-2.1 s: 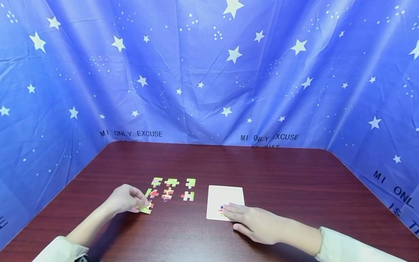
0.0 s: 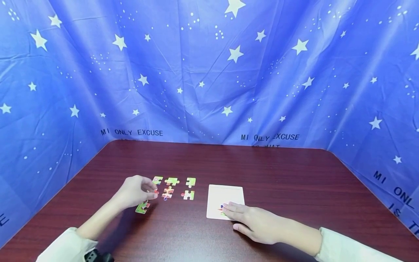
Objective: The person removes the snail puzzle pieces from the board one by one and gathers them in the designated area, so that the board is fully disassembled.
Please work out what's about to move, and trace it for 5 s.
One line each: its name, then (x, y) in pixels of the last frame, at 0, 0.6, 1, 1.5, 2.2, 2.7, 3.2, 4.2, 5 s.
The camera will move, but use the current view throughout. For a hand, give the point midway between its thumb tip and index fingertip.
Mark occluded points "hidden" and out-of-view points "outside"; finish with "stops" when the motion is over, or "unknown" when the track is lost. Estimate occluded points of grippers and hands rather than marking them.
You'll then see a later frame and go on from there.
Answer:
left hand: (158, 196) (207, 200) (220, 207) (222, 212) (219, 211) (225, 210) (227, 210) (228, 209) (226, 206)

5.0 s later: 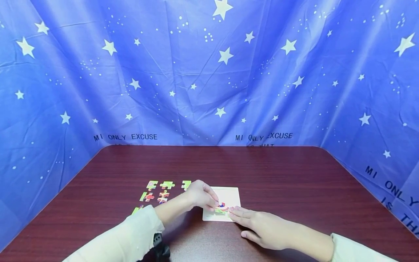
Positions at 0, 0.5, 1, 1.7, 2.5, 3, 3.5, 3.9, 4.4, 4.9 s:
red and blue edge puzzle piece: (221, 209) (207, 207) (185, 211) (161, 213) (158, 213) (156, 214) stops
left hand: (221, 207) (207, 205) (185, 209) (162, 211) (158, 211) (161, 207) (197, 203) (224, 213) (229, 215) (230, 215)

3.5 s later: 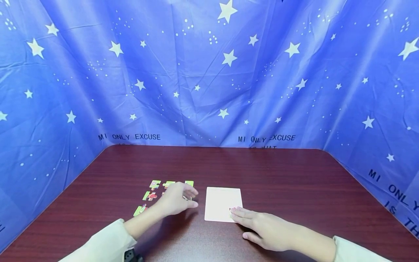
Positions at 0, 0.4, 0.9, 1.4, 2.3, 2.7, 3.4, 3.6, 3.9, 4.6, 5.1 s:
pink and green corner puzzle piece: hidden hidden hidden (234, 212) (235, 212) (225, 208) (224, 208) (224, 208) (224, 209) (215, 207) (196, 209)
left hand: (199, 203) (226, 214) (231, 215) (232, 216) (233, 211) (226, 209) (225, 208) (224, 208) (224, 209) (218, 202) (198, 204)
right hand: (240, 227) (240, 228) (240, 227) (246, 228) (249, 228) (249, 229) (244, 228) (240, 226) (237, 222) stops

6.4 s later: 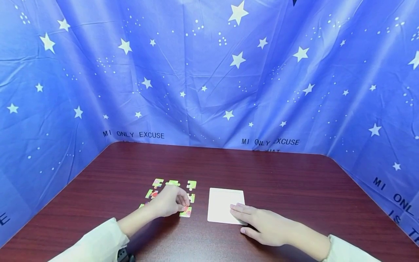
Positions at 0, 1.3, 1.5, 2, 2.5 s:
left hand: (188, 209) (168, 159) (153, 150) (142, 150) unknown

